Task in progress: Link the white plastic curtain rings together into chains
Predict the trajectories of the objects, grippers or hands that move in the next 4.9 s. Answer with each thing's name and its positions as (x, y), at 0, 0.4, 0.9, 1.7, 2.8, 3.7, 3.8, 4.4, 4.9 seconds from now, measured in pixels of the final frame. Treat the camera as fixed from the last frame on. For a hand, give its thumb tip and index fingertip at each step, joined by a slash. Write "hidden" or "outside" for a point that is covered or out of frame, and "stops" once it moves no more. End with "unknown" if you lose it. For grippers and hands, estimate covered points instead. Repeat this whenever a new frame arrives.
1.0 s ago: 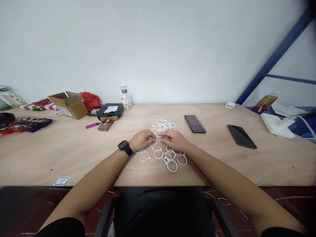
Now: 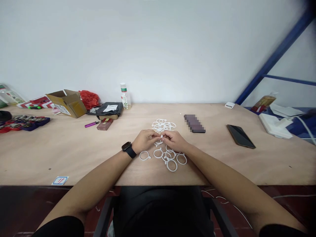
white curtain ring: (159, 140) (162, 139) (166, 129) hidden hidden hidden hidden hidden hidden
white curtain ring: hidden hidden (157, 142) (160, 137) (153, 133) hidden hidden hidden hidden
white curtain ring: hidden hidden hidden hidden (169, 146) (161, 138) (162, 138) (163, 138) (167, 127)
left hand: (162, 138)/(161, 138) (163, 142)/(163, 140) (156, 137)/(159, 135) (159, 137)/(159, 138) (158, 137)/(157, 133) (161, 138)/(159, 140) (161, 139)/(159, 140) (162, 140)/(161, 139) (140, 141)/(140, 139)
right hand: (162, 139)/(161, 139) (167, 139)/(162, 141) (169, 127)/(165, 122) (163, 138)/(158, 136) (170, 144)/(165, 144) (163, 137)/(160, 136) (164, 138)/(161, 137) (167, 136)/(162, 136) (170, 128)/(166, 121)

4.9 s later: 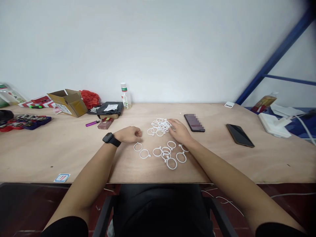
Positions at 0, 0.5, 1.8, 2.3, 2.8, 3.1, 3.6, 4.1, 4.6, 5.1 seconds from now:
white curtain ring: (138, 147) (151, 138) (158, 136) (159, 130) hidden hidden hidden hidden hidden hidden
white curtain ring: (144, 153) (144, 153) (144, 153) (144, 153) (146, 152) (152, 141) (159, 139) (162, 138) (160, 130) hidden
white curtain ring: (157, 152) (157, 152) (157, 152) (157, 152) (157, 152) (157, 152) (157, 152) (157, 152) (157, 152) (161, 146)
left hand: (140, 140)/(140, 138) (150, 135)/(150, 134) (155, 137)/(159, 136) (154, 135)/(161, 127) (146, 150)/(149, 149) (151, 138)/(152, 138) (160, 137)/(158, 138) (162, 139)/(159, 140) (157, 133)/(157, 125) (162, 150)/(160, 148)
right hand: (170, 127)/(166, 120) (162, 133)/(159, 130) (158, 138)/(158, 139) (162, 133)/(162, 133) (164, 136)/(162, 134) (162, 137)/(159, 135) (162, 136)/(158, 135) (166, 137)/(161, 138) (164, 131)/(158, 127) (164, 133)/(160, 131)

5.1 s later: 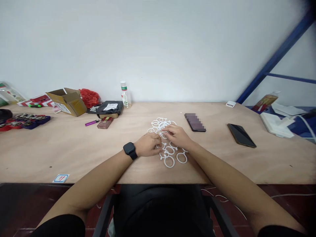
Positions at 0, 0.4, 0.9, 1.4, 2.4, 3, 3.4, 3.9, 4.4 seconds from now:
white curtain ring: (162, 146) (164, 135) (161, 135) (161, 137) (164, 129) hidden hidden hidden hidden
white curtain ring: hidden hidden hidden hidden (174, 144) (171, 140) (165, 140) stops
left hand: (163, 150)/(160, 148) (161, 137)/(162, 138) (157, 135)/(161, 134) (160, 134)/(163, 135) (157, 134)/(157, 133) (160, 139)/(161, 135) (163, 143)/(167, 139) (162, 144)/(169, 141) (160, 142)/(166, 142)
right hand: (165, 132)/(161, 131) (167, 134)/(159, 133) (165, 135)/(161, 133) (164, 136)/(162, 136) (170, 131)/(164, 124) (171, 137)/(169, 138) (163, 138)/(161, 140) stops

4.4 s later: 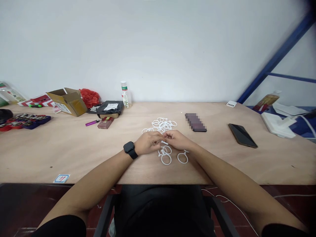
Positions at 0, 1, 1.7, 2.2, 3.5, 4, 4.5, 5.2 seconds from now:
white curtain ring: (165, 142) (173, 129) hidden hidden hidden hidden hidden hidden
white curtain ring: (166, 159) (166, 159) (160, 145) (157, 145) stops
white curtain ring: (187, 148) (187, 148) hidden hidden (187, 148) (167, 136) (161, 135) (159, 132)
white curtain ring: hidden (162, 151) (160, 141) (161, 139) hidden hidden hidden hidden
white curtain ring: (167, 150) (167, 150) (160, 143) hidden (156, 141) hidden hidden hidden
left hand: (160, 142)/(166, 142) (165, 155)/(169, 148) (159, 141)/(157, 142) (162, 138)/(160, 138) (154, 132)/(154, 131) (159, 134)/(161, 130) (159, 135)/(162, 132) (156, 134)/(161, 128)
right hand: (162, 139)/(162, 141) (173, 128)/(173, 128) (166, 138)/(162, 137) (163, 138)/(160, 136) (186, 146)/(180, 140) (169, 133)/(168, 133) (164, 135)/(163, 138) (163, 134)/(162, 136)

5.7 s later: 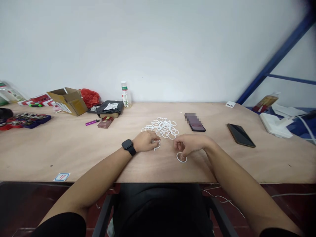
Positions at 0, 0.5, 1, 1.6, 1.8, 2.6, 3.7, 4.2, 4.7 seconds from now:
white curtain ring: (182, 157) (165, 140) (162, 136) (163, 136) (163, 136) (167, 134) hidden hidden hidden
white curtain ring: hidden hidden hidden hidden hidden (158, 138) (163, 138) (171, 130) hidden
left hand: (158, 143)/(161, 141) (162, 138)/(163, 141) (161, 135)/(159, 138) (162, 136)/(160, 138) (161, 136)/(160, 139) (154, 142)/(157, 142) (162, 140)/(161, 142) (157, 144)/(159, 142) (160, 149)/(158, 145)
right hand: (182, 158)/(178, 150) (163, 138)/(163, 139) (165, 133)/(161, 133) (166, 134)/(161, 134) (167, 134)/(163, 136) (166, 132)/(162, 129) (168, 138)/(162, 139) (172, 125)/(168, 125) (162, 143)/(160, 144)

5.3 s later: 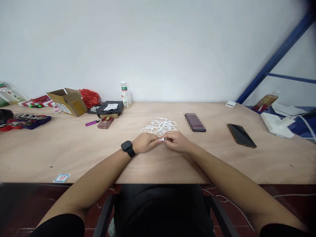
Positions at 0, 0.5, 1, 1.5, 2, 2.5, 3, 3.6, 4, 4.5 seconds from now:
pile of white curtain rings: (161, 126) (161, 126) (161, 126) (162, 131) (163, 140) (164, 146) (165, 149) stops
left hand: (162, 141)/(158, 146) (163, 143)/(157, 147) (163, 143)/(159, 145) (161, 137)/(158, 127) (160, 137)/(155, 125) (163, 143)/(161, 135) (162, 142)/(162, 138) (159, 135)/(159, 132) (157, 132)/(157, 131) (157, 133)/(157, 132)
right hand: (165, 140)/(160, 141) (165, 141)/(161, 142) (167, 138)/(159, 135) (160, 123)/(159, 117) (155, 136)/(151, 131) (162, 140)/(157, 135) (166, 129)/(161, 129) (162, 130)/(162, 131) (158, 131)/(156, 133) (159, 131)/(157, 131)

